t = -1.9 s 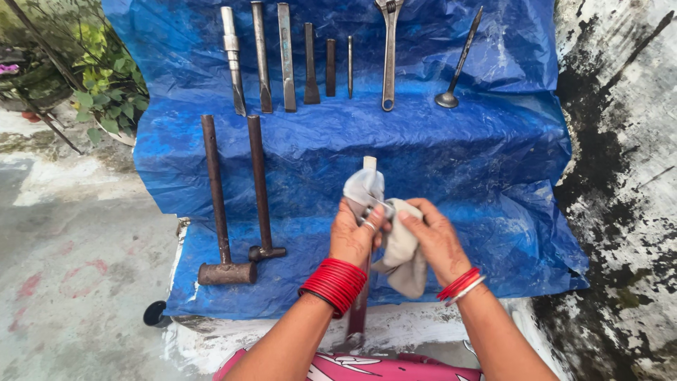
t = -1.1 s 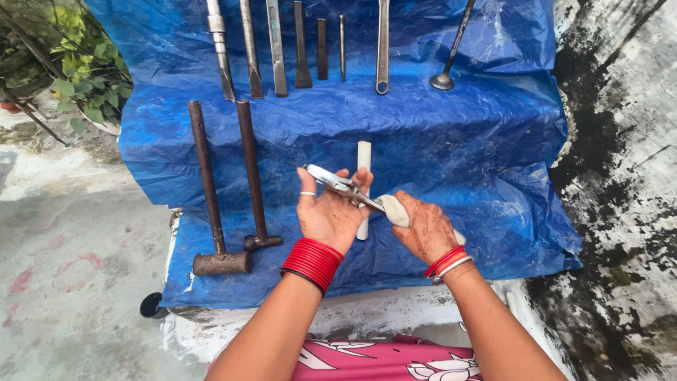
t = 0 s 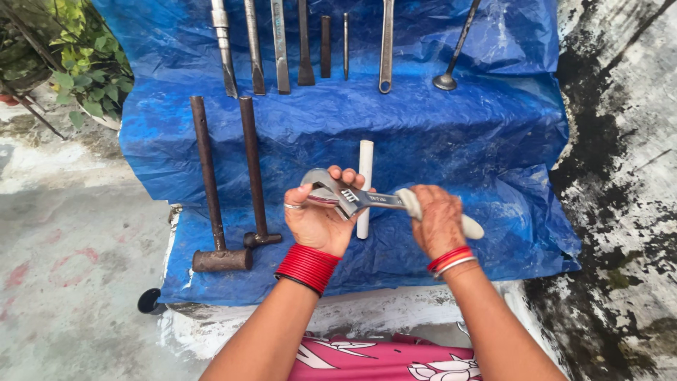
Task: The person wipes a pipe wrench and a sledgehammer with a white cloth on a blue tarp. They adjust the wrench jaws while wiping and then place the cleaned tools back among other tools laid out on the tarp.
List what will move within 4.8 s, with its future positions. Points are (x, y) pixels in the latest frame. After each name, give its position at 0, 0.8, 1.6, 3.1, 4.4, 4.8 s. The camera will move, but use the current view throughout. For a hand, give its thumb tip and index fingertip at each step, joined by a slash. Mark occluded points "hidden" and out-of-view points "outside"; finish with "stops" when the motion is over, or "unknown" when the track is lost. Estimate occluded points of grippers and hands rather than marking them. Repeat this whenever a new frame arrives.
shiny silver adjustable wrench: (381, 200) (372, 209) (364, 207) (357, 204) (377, 207) (360, 197)
white cloth: (428, 210) (394, 213) (383, 210) (402, 254) (398, 215) (383, 196)
left hand: (304, 185)/(335, 174) (322, 189)/(343, 181) (310, 184)/(332, 176) (333, 171)/(337, 157) (336, 174)/(350, 152) (322, 174)/(335, 155)
right hand: (414, 214)/(411, 190) (389, 222)/(384, 199) (377, 223)/(375, 198) (370, 245)/(367, 231) (387, 232)/(396, 199) (367, 210)/(390, 179)

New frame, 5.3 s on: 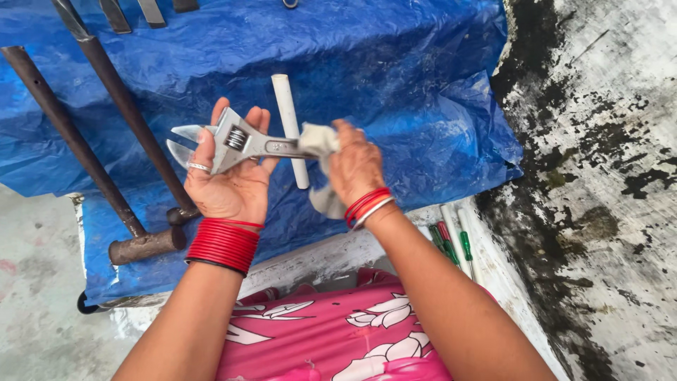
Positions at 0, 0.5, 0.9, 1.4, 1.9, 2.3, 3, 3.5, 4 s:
shiny silver adjustable wrench: (273, 147) (279, 151) (289, 145) (275, 141) (286, 146) (306, 144) (294, 138) (317, 152) (301, 161)
white cloth: (324, 159) (307, 153) (345, 144) (326, 139) (317, 147) (345, 144) (329, 147) (354, 164) (344, 150)
left hand: (202, 132)/(223, 102) (222, 136)/(242, 106) (212, 136)/(235, 104) (194, 132)/(217, 100) (205, 131)/(233, 103) (199, 128)/(257, 91) (212, 126)/(251, 101) (223, 109)/(271, 100) (269, 125)/(291, 111)
right hand: (337, 151)/(337, 122) (312, 168)/(295, 124) (345, 157)/(328, 122) (341, 156)/(319, 118) (322, 166)/(318, 127) (335, 149)/(326, 140) (326, 162)/(315, 138) (347, 174)/(328, 171) (337, 136)/(338, 105)

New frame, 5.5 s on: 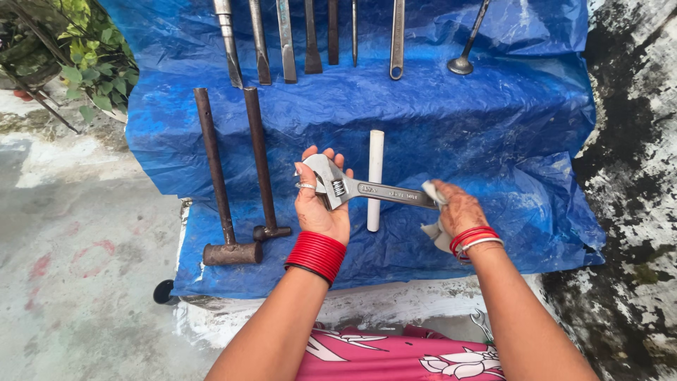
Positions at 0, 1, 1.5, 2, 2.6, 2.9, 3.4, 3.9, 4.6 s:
shiny silver adjustable wrench: (368, 189) (366, 192) (358, 193) (362, 192) (357, 193) (365, 196) (368, 203) stops
white cloth: (438, 215) (434, 220) (434, 220) (439, 206) (376, 179) (398, 187) (395, 205) (392, 223) (405, 213)
left hand: (297, 163)/(312, 150) (296, 161)/(311, 150) (292, 163)/(307, 152) (294, 160)/(312, 150) (303, 162)/(323, 151) (304, 164)/(322, 152) (302, 161)/(325, 147) (334, 161)/(357, 146) (323, 164)/(337, 159)
right hand: (442, 206)/(435, 180) (451, 168)/(462, 189) (441, 193)/(440, 183) (438, 218)/(447, 210) (376, 214)/(386, 174) (397, 218)/(413, 182) (389, 226)/(400, 200) (376, 227)/(376, 209) (403, 232)/(402, 206)

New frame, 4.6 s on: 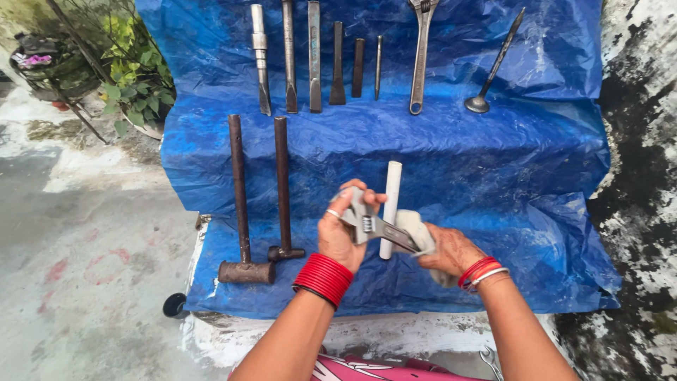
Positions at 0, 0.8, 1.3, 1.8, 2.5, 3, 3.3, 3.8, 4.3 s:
shiny silver adjustable wrench: (387, 231) (383, 228) (428, 184) (458, 83) (457, 50) (459, 46) (458, 48) (460, 50) (462, 66)
white cloth: (422, 241) (445, 255) stops
left hand: (348, 189)/(361, 185) (328, 181)/(351, 182) (378, 104)/(389, 111) (408, 140)/(395, 115) stops
right hand: (419, 260)/(418, 234) (397, 247)/(398, 240) (432, 205)/(435, 221) (459, 104)/(456, 121) (452, 52)/(449, 71) (453, 48)/(450, 66) (451, 51)/(449, 68) (449, 68)/(471, 65) (420, 116)/(436, 78)

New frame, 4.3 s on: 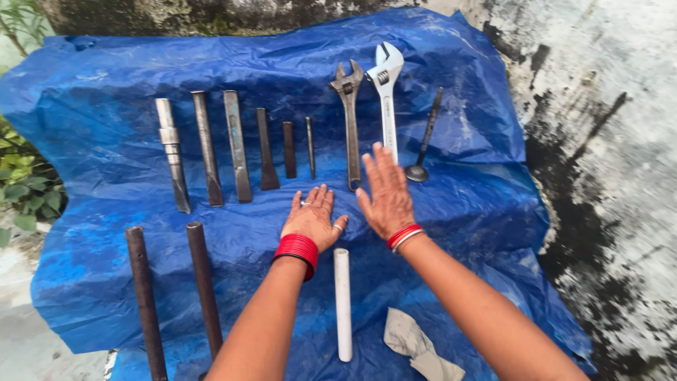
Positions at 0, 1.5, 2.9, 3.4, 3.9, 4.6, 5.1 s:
white cloth: (418, 346) (418, 346) (418, 346) (410, 327) (331, 328) (332, 368) (420, 375)
ball-peen hammer with dark handle: (206, 302) (206, 302) (206, 302) (210, 302) (228, 298) (240, 333) (250, 359)
left hand: (346, 217)/(330, 188) (405, 338)/(377, 289) outside/(395, 330) (239, 325)/(207, 306) (239, 298)/(218, 299) (232, 330)/(274, 339) (219, 354)/(279, 365)
right hand: (358, 190)/(368, 152) (478, 352)/(489, 308) outside/(417, 357) (407, 344)/(419, 329) (342, 309)/(336, 306) (338, 355)/(335, 334) (439, 362)/(434, 323)

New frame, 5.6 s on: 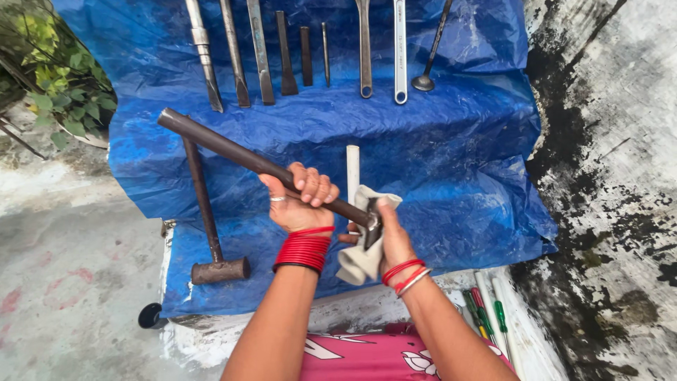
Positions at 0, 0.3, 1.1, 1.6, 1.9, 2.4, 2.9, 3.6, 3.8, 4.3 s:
white cloth: (364, 241) (367, 248) (372, 218) (378, 215) (379, 244) (355, 212) (375, 190) (370, 193) (372, 200) (374, 222)
ball-peen hammer with dark handle: (280, 174) (271, 172) (387, 172) (434, 184) (384, 196) (386, 199) (383, 192) (378, 203) (374, 210) (361, 201)
left hand: (256, 177)/(297, 188) (248, 175)/(290, 187) (349, 188)/(345, 170) (351, 196)/(355, 199) (335, 180)/(331, 181) (350, 189)/(339, 188) (345, 188)/(334, 188) (343, 193)/(330, 186) (338, 193)/(329, 188) (354, 187)/(363, 168)
right hand: (384, 202)/(358, 212) (380, 201)/(363, 229) (356, 211)/(357, 199) (388, 200)/(378, 179) (377, 220)/(369, 213) (364, 212)/(362, 182) (379, 215)/(375, 181) (358, 219)/(363, 194) (356, 218)/(366, 198) (353, 214)/(372, 215)

